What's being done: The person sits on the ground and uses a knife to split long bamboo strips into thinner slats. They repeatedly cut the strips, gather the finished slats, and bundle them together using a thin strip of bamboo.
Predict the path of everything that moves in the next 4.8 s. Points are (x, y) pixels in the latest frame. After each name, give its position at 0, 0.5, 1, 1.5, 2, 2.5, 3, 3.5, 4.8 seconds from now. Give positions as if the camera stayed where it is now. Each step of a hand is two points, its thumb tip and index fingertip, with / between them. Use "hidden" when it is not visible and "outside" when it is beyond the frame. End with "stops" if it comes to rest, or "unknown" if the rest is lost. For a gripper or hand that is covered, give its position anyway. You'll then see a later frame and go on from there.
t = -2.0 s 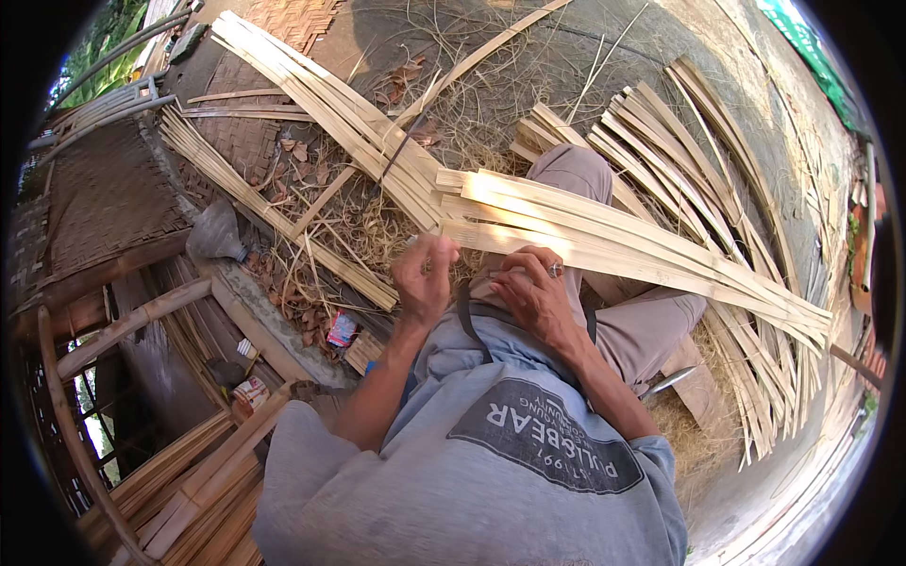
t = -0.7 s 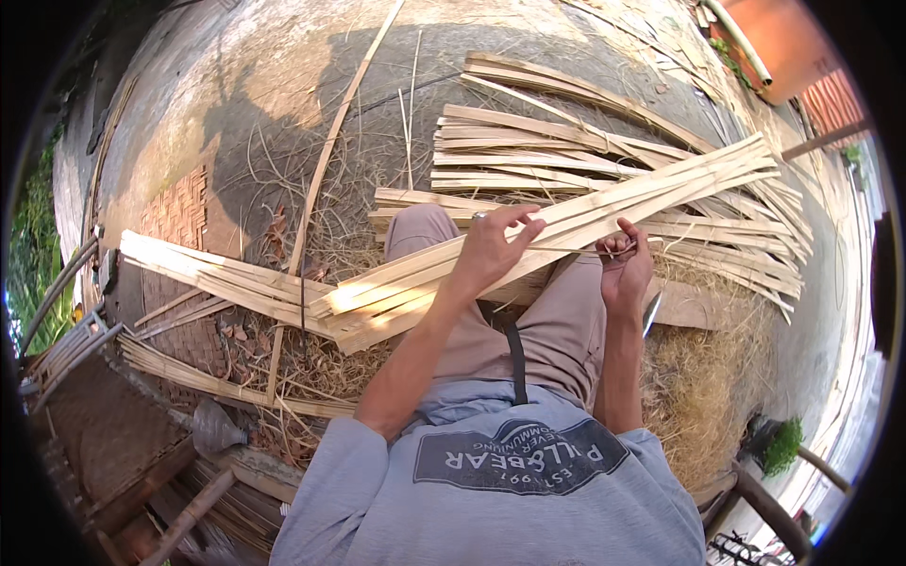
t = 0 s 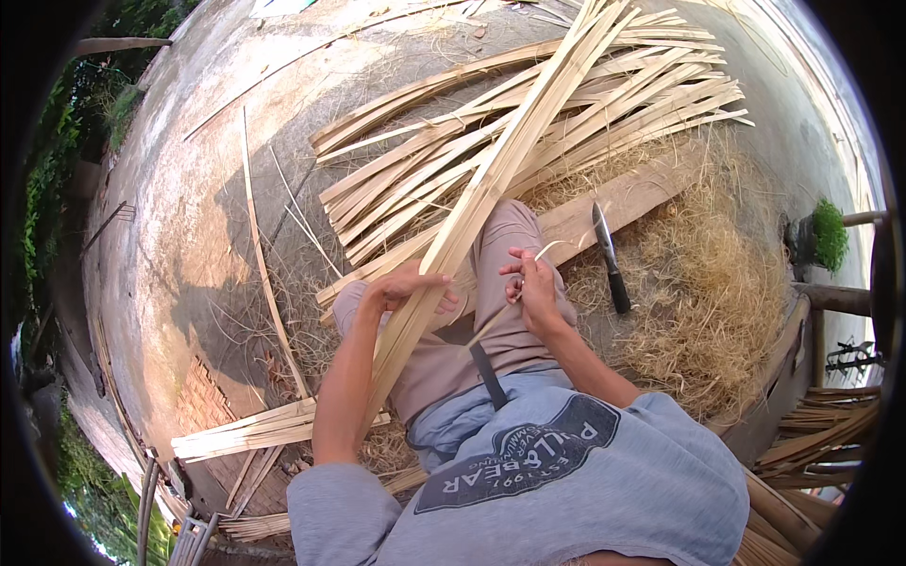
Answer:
bundle of pale bamboo slats: (478, 201) (466, 213) (481, 238) (484, 241) (471, 254) (480, 237) (493, 212) (485, 210) (470, 244)
thin bamboo tying strip: (512, 297) (494, 316) (462, 313) (466, 319) (471, 320) (437, 294) (408, 287) (416, 289) (423, 296)
left hand: (448, 278)/(448, 278) (445, 282)/(442, 287) (465, 304)/(462, 303) (469, 308)/(461, 304) (467, 306)/(463, 304) (463, 306)/(452, 284) (453, 309)/(445, 292) (442, 311)/(439, 289) (440, 295)/(437, 305)
right hand: (527, 252)/(510, 254) (448, 306)/(454, 315) (486, 320)/(493, 315) (474, 227)/(476, 220) (468, 199)/(461, 208) (479, 293)/(488, 289) (444, 298)/(418, 304) (432, 299)/(424, 297) (388, 298)/(411, 277)

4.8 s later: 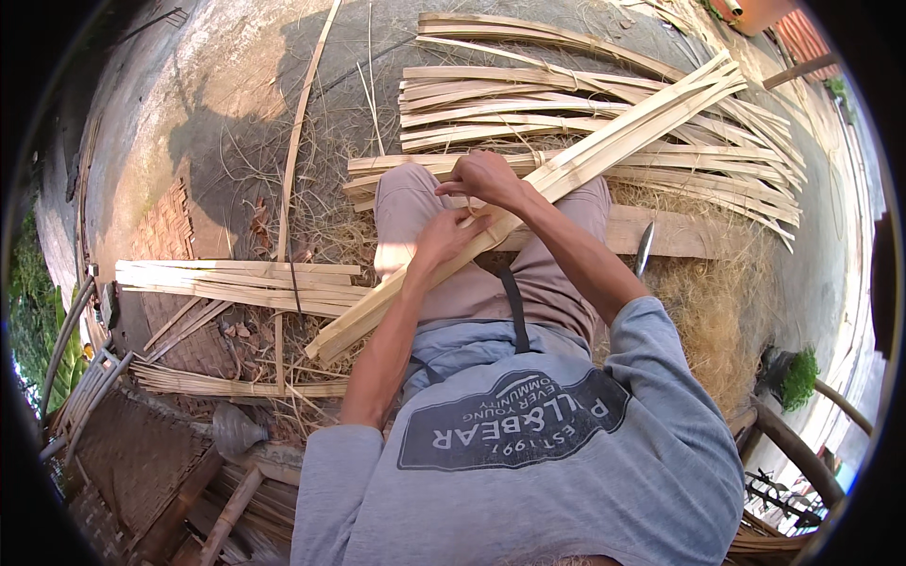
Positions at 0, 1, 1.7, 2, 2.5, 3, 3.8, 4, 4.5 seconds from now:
bundle of pale bamboo slats: (545, 188) (552, 187) (553, 186) (552, 187) (538, 197) (536, 199) (536, 197) (533, 200) (558, 175)
thin bamboo tying strip: (471, 211) (482, 218) (488, 220) (491, 225) (490, 225) (491, 225) (491, 224) (486, 222) (478, 222)
left hand: (492, 218)/(475, 227) (494, 224)/(475, 224) (494, 219)/(473, 224) (492, 258)/(474, 239) (489, 252)/(473, 232) (482, 247)/(479, 206) (482, 239)/(480, 209) (482, 244)/(479, 209) (420, 300)/(394, 236)
right hand: (438, 195)/(469, 187) (500, 228)/(511, 222) (472, 181)/(482, 182) (505, 230)/(515, 226) (478, 190)/(489, 185) (505, 241)/(505, 241) (510, 211)/(512, 213) (493, 232)/(497, 229) (610, 147)/(615, 163)

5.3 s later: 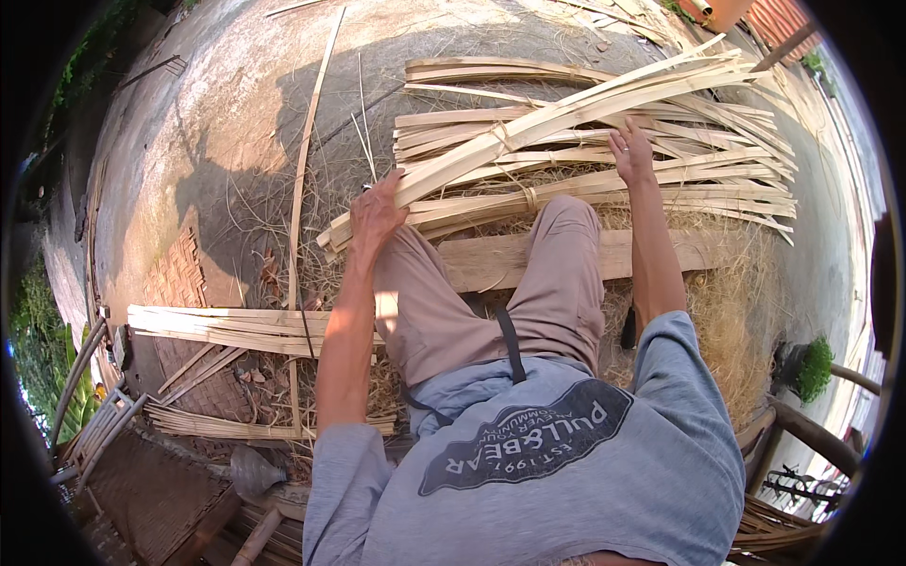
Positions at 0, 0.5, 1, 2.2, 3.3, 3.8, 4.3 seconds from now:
bundle of tan bamboo slats: (248, 330) (248, 330) (248, 330) (260, 330) (343, 289) (336, 288) (298, 303)
thin bamboo tying strip: (503, 137) (485, 158) stops
left hand: (402, 207)/(401, 172) (409, 206)/(392, 195) (325, 351)/(313, 358) (294, 351)/(304, 322) (390, 279)/(406, 261) (431, 274)/(460, 261) (282, 335)/(307, 328)
right hand: (627, 120)/(624, 120) (635, 260)/(630, 259) (629, 219)/(626, 220) (567, 224)/(573, 206) (421, 276)/(417, 230) (466, 286)/(440, 244) (479, 288)/(455, 249)

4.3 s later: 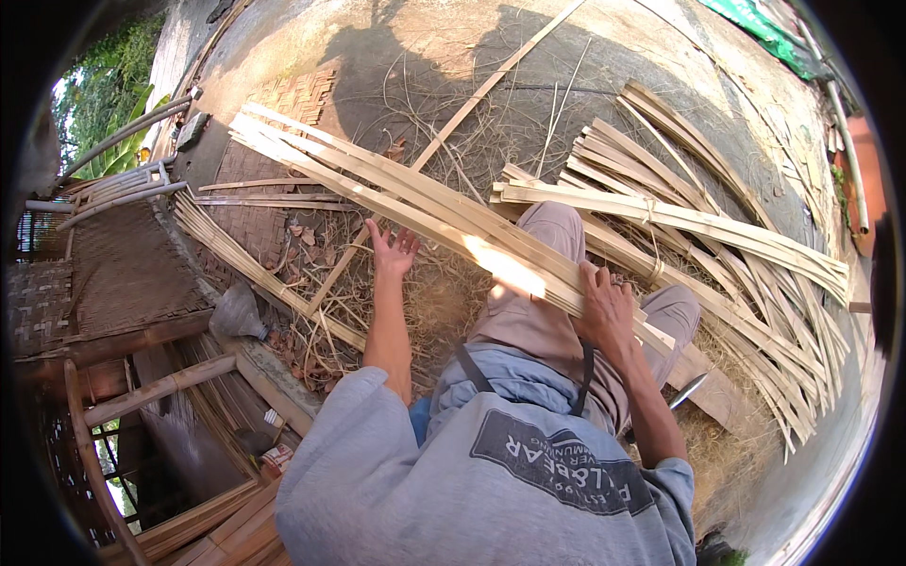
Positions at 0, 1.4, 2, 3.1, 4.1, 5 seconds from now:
bundle of tan bamboo slats: (439, 212) (477, 240) (488, 247) (486, 207) (573, 267) (640, 314)
left hand: (371, 219)/(393, 228) (447, 212)/(462, 200) (443, 210)/(464, 199) (500, 195)/(509, 190) (437, 247)/(456, 267) (372, 198)/(389, 183)
right hand: (580, 313)/(587, 268) (541, 253)/(548, 249) (586, 229)/(592, 215) (534, 312)/(537, 302) (711, 317)/(693, 298) (712, 332)/(700, 319)

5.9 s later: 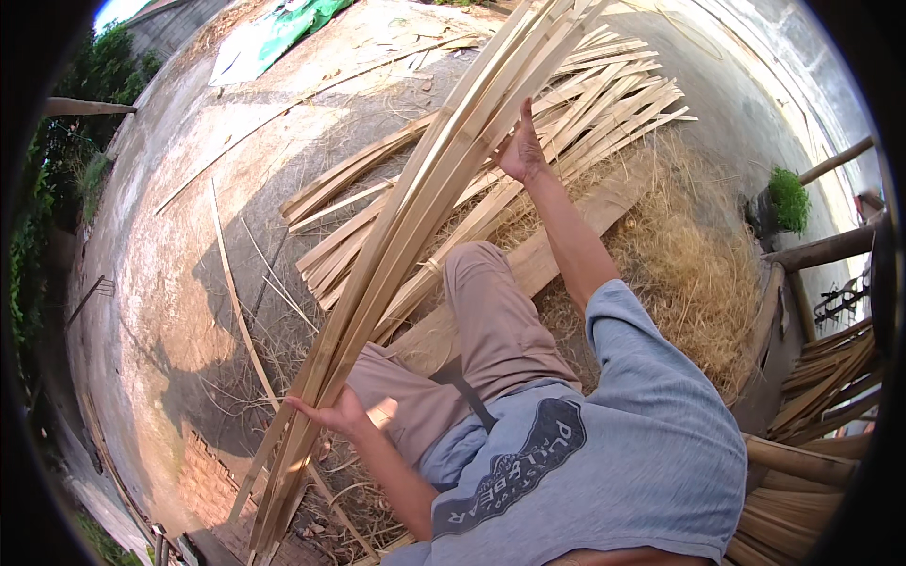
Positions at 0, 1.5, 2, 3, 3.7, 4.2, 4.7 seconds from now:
bundle of tan bamboo slats: (411, 219) (421, 268) (410, 299) (399, 343) stops
left hand: (288, 400)/(296, 377) (395, 376)/(368, 342) (401, 352)/(368, 331) (292, 478)/(306, 458) (337, 501)/(343, 466) (345, 498)/(360, 457) (337, 489)/(348, 462)
right hand: (528, 107)/(491, 114) (463, 158)/(459, 162) (391, 313)/(385, 299) (407, 305)/(392, 288) (400, 387)/(385, 378) (402, 390)/(389, 377) (393, 409)/(380, 396)

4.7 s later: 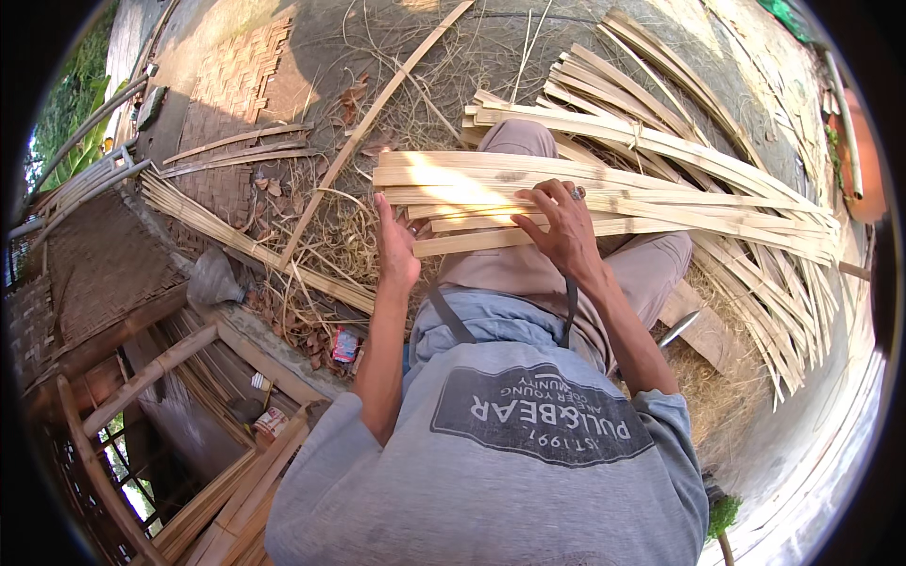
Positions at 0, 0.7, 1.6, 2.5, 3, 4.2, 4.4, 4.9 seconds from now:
bundle of tan bamboo slats: (602, 202) (604, 202) (600, 199) (606, 202) (610, 202) (644, 226) (651, 234) (658, 259)
left hand: (372, 198)/(404, 189) (379, 208)/(415, 207) (413, 225)/(396, 215) (390, 200)/(413, 200) (374, 199)/(409, 194) (591, 201)/(575, 210) (597, 203)/(574, 216) (625, 238)/(613, 245)
right hand: (517, 222)/(524, 201) (507, 225)/(514, 223) (500, 215)/(504, 215) (495, 227)/(495, 213) (487, 237)/(471, 226) (632, 213)/(623, 206) (636, 227)/(631, 219) (634, 254)/(622, 242)

